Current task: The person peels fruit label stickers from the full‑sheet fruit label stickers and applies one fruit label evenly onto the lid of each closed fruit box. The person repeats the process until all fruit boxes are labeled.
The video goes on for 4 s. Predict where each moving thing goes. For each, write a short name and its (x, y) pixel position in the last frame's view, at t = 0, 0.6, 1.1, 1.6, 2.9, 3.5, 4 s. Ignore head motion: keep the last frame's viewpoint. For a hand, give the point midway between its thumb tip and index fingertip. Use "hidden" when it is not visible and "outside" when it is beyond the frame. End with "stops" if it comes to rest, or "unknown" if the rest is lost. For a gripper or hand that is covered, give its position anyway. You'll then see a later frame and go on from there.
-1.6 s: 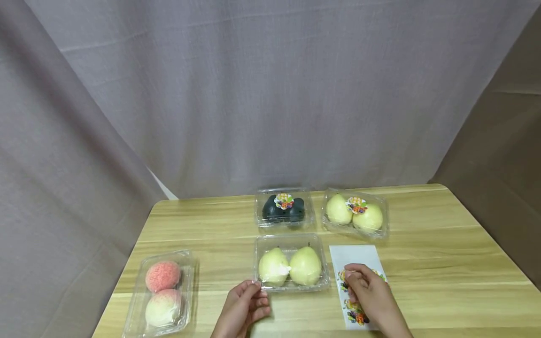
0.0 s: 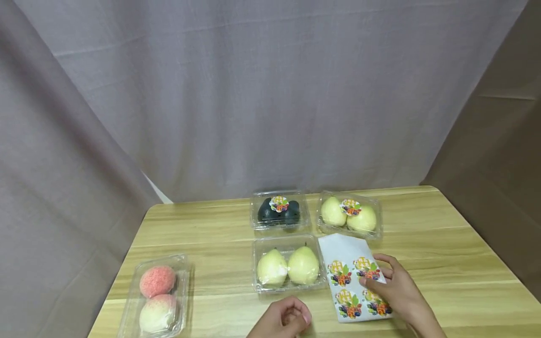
white sheet of fruit stickers: (353, 278) (343, 277) (327, 280) (325, 291) (338, 290) stops
colorful fruit label sticker: (340, 273) (327, 274) (311, 275) (309, 279) hidden hidden (322, 277)
left hand: (318, 317) (321, 278) (313, 282) (307, 271) (325, 293) (322, 291) (322, 289)
right hand: (374, 265) (369, 271) (337, 283) (330, 287) (330, 295) stops

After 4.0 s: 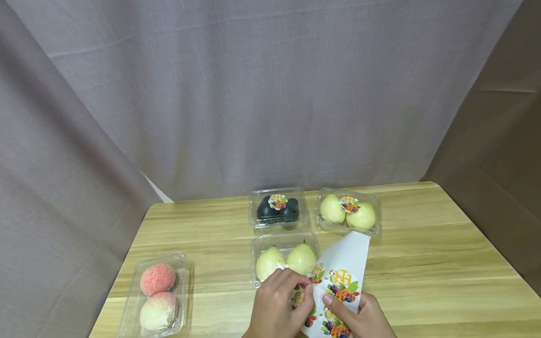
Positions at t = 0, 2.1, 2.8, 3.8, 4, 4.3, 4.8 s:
white sheet of fruit stickers: (333, 285) (351, 284) stops
colorful fruit label sticker: (315, 275) (290, 266) (299, 299) (302, 295) (303, 295) stops
left hand: (319, 287) (285, 265) (299, 308) (297, 281) (297, 282) (298, 282) (302, 285)
right hand: (331, 291) (380, 284) (321, 296) (324, 294) stops

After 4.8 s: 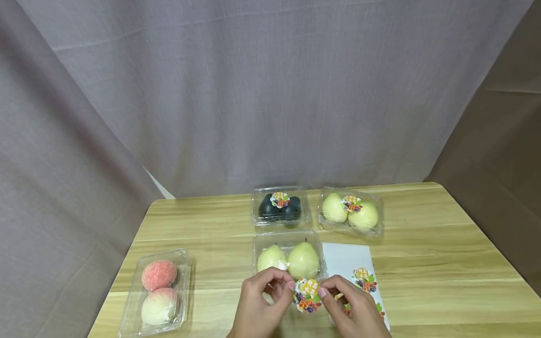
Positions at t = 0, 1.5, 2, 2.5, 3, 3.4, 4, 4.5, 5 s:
colorful fruit label sticker: (308, 295) (289, 259) (288, 256) stops
left hand: (303, 283) (285, 261) (285, 255) stops
right hand: (326, 289) (310, 257) (308, 253) (309, 251) (308, 252) (309, 251) stops

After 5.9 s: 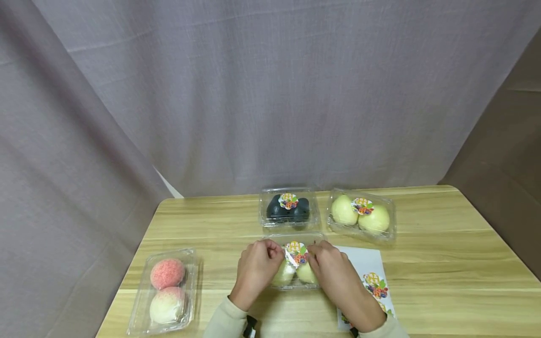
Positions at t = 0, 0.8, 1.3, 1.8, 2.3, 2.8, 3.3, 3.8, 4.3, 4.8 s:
clear plastic box of two pears: (296, 263) (296, 263) (295, 263) (297, 262) (297, 262) (297, 262) (293, 263) (283, 265) (267, 263) (256, 259)
colorful fruit label sticker: (296, 254) (295, 256) (296, 256) (296, 256) (296, 256) (296, 256) (292, 257) (282, 258) (267, 255) (256, 252)
left hand: (290, 253) (289, 252) (284, 253) (285, 259) (284, 264) (285, 265) (281, 265) (271, 267) (250, 264) (234, 271)
right hand: (315, 254) (319, 261) (325, 266) (330, 263) (330, 263) (330, 264) (326, 265) (317, 268) (304, 271) (291, 267)

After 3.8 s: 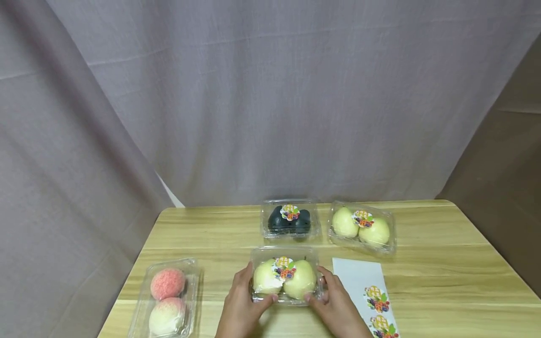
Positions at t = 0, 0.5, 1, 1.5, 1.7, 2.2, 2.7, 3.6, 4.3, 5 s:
clear plastic box of two pears: (285, 275) (269, 274) (258, 270) (250, 267) (247, 266) (240, 266) (234, 263) (231, 247) (234, 231) (236, 223)
colorful fruit label sticker: (284, 269) (269, 265) (258, 262) (249, 260) (246, 259) (238, 260) (232, 255) (230, 240) (233, 224) (236, 215)
left hand: (273, 277) (252, 275) (235, 281) (254, 286) (255, 286) (245, 286) (240, 283) (238, 264) (239, 247) (241, 237)
right hand: (319, 279) (305, 282) (293, 278) (285, 274) (283, 272) (276, 272) (283, 288) unknown

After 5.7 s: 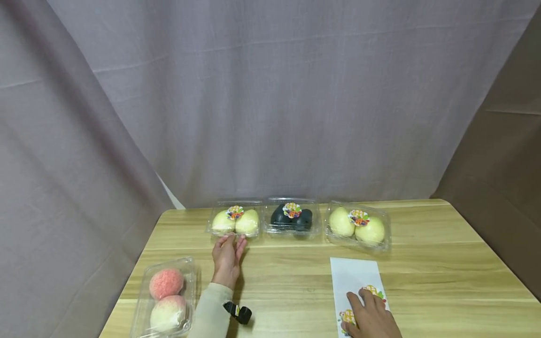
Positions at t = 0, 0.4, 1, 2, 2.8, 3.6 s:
clear plastic box of two peaches: (167, 299) (167, 299) (167, 299) (170, 295) (203, 288) (237, 285)
left hand: (242, 234) (246, 240) (226, 262) (191, 285) (207, 279) (219, 287)
right hand: (351, 310) (339, 298) (271, 291) (214, 327) (234, 311) (282, 277)

